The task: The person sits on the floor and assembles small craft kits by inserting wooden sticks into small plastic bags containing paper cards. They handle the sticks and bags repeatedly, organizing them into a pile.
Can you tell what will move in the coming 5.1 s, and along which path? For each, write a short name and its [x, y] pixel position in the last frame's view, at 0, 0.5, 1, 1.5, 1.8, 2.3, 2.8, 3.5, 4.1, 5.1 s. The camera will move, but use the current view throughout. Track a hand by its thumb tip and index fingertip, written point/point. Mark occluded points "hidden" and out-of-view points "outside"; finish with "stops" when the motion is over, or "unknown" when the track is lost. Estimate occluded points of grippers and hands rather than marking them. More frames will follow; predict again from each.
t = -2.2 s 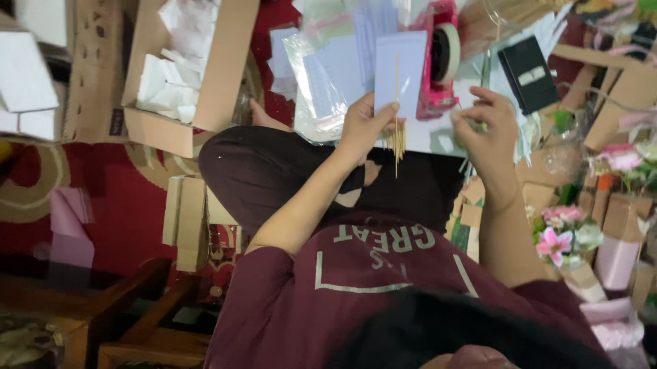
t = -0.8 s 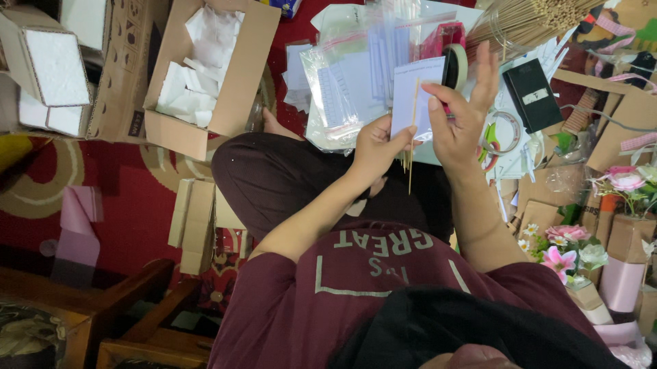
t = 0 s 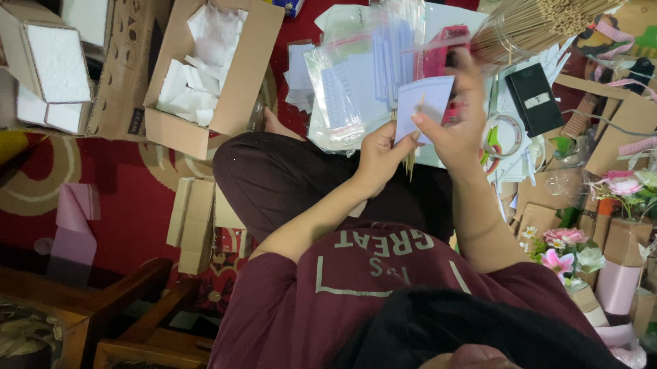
bagged pale blue card with wooden stick: [422, 107] [409, 110] [421, 60] [421, 60] [418, 47] [423, 46] [425, 46] [433, 45] [444, 50] [447, 42]
left hand: [416, 133]/[420, 127] [410, 140]/[405, 139] [428, 84]/[429, 71] [430, 85]/[430, 74] [428, 75]/[426, 58] [433, 69]/[431, 56] [437, 70]/[435, 56] [441, 69]/[444, 56] [447, 75]/[452, 63] [447, 63]/[450, 44]
right hand: [416, 110]/[441, 69] [423, 119]/[434, 96] [468, 89]/[480, 62] [467, 85]/[481, 58] [495, 81]/[491, 75] [468, 106]/[478, 85] [471, 79]/[476, 70] [462, 85]/[480, 39] [465, 82]/[474, 41] [460, 93]/[468, 39]

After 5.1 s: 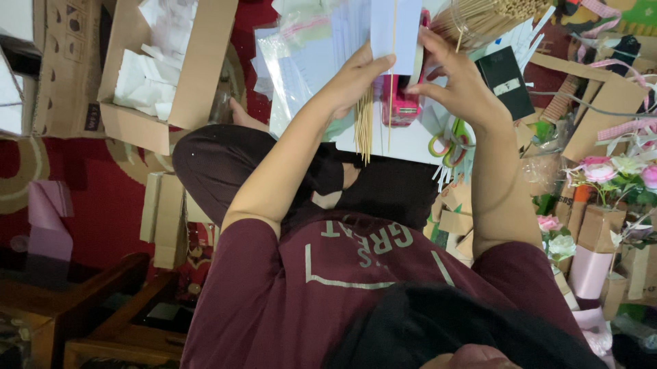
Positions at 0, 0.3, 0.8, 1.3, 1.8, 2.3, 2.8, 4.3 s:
bagged pale blue card with wooden stick: [395, 33] [397, 35] [375, 72] [377, 81] [375, 85] [377, 86] [377, 85] [319, 56]
left hand: [395, 57]/[401, 35] [395, 59]/[400, 34] [371, 100]/[375, 85] [373, 107]/[378, 98] [369, 110]/[377, 99] [372, 112]/[375, 98] [372, 110]/[375, 97] [326, 92]/[329, 81]
right hand: [408, 91]/[413, 32] [404, 90]/[417, 31] [413, 96]/[416, 97] [404, 93]/[406, 98] [403, 97]/[402, 94] [399, 110]/[404, 104] [404, 117]/[406, 122] [350, 86]/[333, 84]

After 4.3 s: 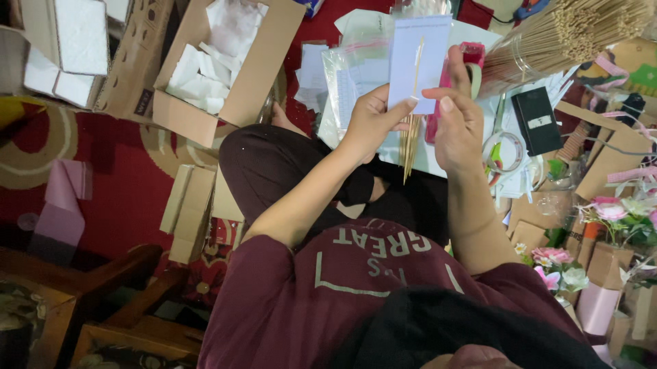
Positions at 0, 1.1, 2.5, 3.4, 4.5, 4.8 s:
bagged pale blue card with wooden stick: [419, 66] [419, 69] [428, 95] [414, 104] [417, 111] [415, 112]
left hand: [415, 98]/[416, 90] [418, 102]/[422, 97] [413, 121]/[412, 123] [404, 131]/[406, 128] [418, 104]/[414, 85] [414, 107]/[414, 82]
right hand: [447, 93]/[429, 90] [443, 103]/[426, 98] [418, 110]/[422, 115] [405, 119]/[409, 117] [425, 99]/[429, 97] [421, 101]/[428, 100]

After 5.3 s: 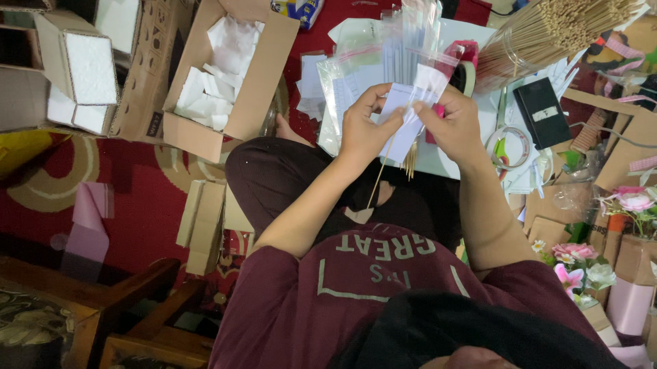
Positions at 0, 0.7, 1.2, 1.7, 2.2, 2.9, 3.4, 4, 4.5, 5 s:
bagged pale blue card with wooden stick: [404, 118] [401, 105] [407, 95] [405, 108] [409, 61] [418, 51] [408, 71] [408, 71] [408, 71] hidden
pale blue card in clear plastic bag: [354, 88] [354, 88] [354, 88] [354, 88] [354, 88] [354, 88] [367, 95] [370, 95] [360, 87] [382, 91]
left hand: [401, 114]/[397, 88] [399, 101]/[391, 83] [404, 117]/[395, 124] [398, 131]/[394, 134] [416, 89]/[396, 58] [428, 75]/[450, 41] [378, 99]/[357, 88] [361, 95]/[359, 97] [352, 90]/[356, 80] [369, 96]/[379, 90]
right hand: [416, 103]/[420, 112] [420, 99]/[419, 93] [404, 111]/[408, 113] [402, 123]/[403, 119] [408, 169]/[415, 155] [441, 171]/[441, 171] [542, 59]/[552, 67] [563, 32]/[561, 37] [598, 7]/[597, 15] [447, 81]/[460, 83]

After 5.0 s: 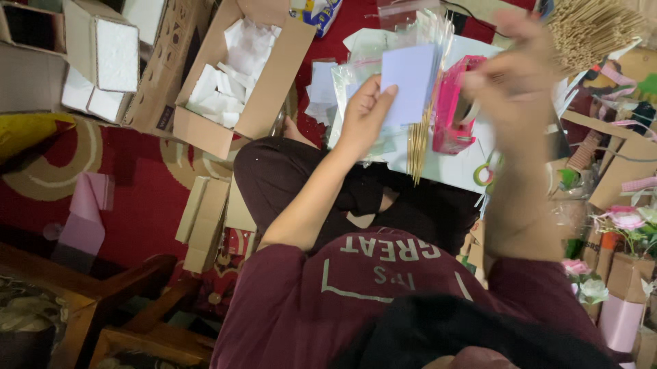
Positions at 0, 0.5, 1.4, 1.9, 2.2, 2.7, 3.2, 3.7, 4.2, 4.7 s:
pale blue card in clear plastic bag: [407, 85] [409, 101] [414, 120] [415, 124] [415, 124] [415, 127] [403, 89] [405, 84] [406, 82] [422, 80]
thin wooden stick: hidden [400, 133] [403, 144] [403, 149] [404, 149] [404, 151] [412, 122] [413, 119] [413, 120] [422, 121]
left hand: [393, 90]/[402, 86] [406, 114]/[407, 100] [409, 129]/[412, 115] [410, 132]/[413, 117] [410, 132]/[413, 118] [411, 133]/[412, 120] [405, 98]/[398, 90] [409, 91]/[398, 86] [408, 93]/[399, 85] [423, 113]/[416, 105]
right hand: [471, 79]/[484, 81] [434, 74]/[451, 45] [436, 78]/[452, 34] [442, 73]/[454, 36] [435, 83]/[454, 42] [439, 84]/[452, 46] [422, 122]/[429, 100] [415, 133]/[412, 128] [413, 130]/[415, 125] [418, 130]/[419, 124]

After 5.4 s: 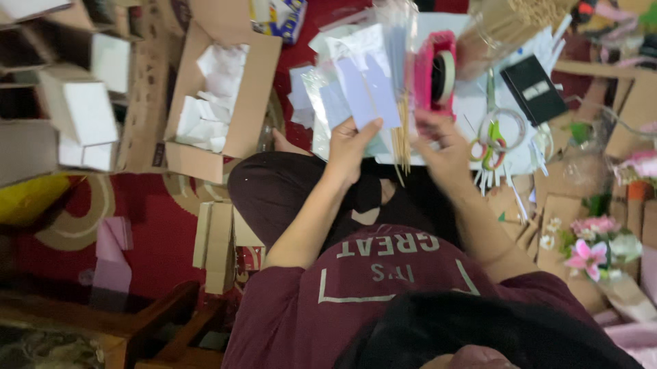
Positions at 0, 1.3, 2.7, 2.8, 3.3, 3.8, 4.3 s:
pale blue card in clear plastic bag: [368, 90] [422, 92] [422, 88] [422, 88] [422, 89] [410, 84] [363, 65]
thin wooden stick: [384, 131] [414, 126] [417, 126] [418, 127] [418, 127] [412, 121] [386, 98]
left hand: [383, 118]/[381, 116] [421, 118]/[424, 115] [424, 113]/[425, 109] [423, 113]/[425, 109] [423, 115]/[425, 111] [414, 112]/[412, 111] [384, 96]/[384, 101]
right hand: [410, 135]/[418, 116] [445, 94]/[451, 103] [445, 118]/[447, 120] [447, 118]/[448, 121] [445, 119]/[449, 115] [445, 121]/[449, 124] [413, 135]/[440, 104]

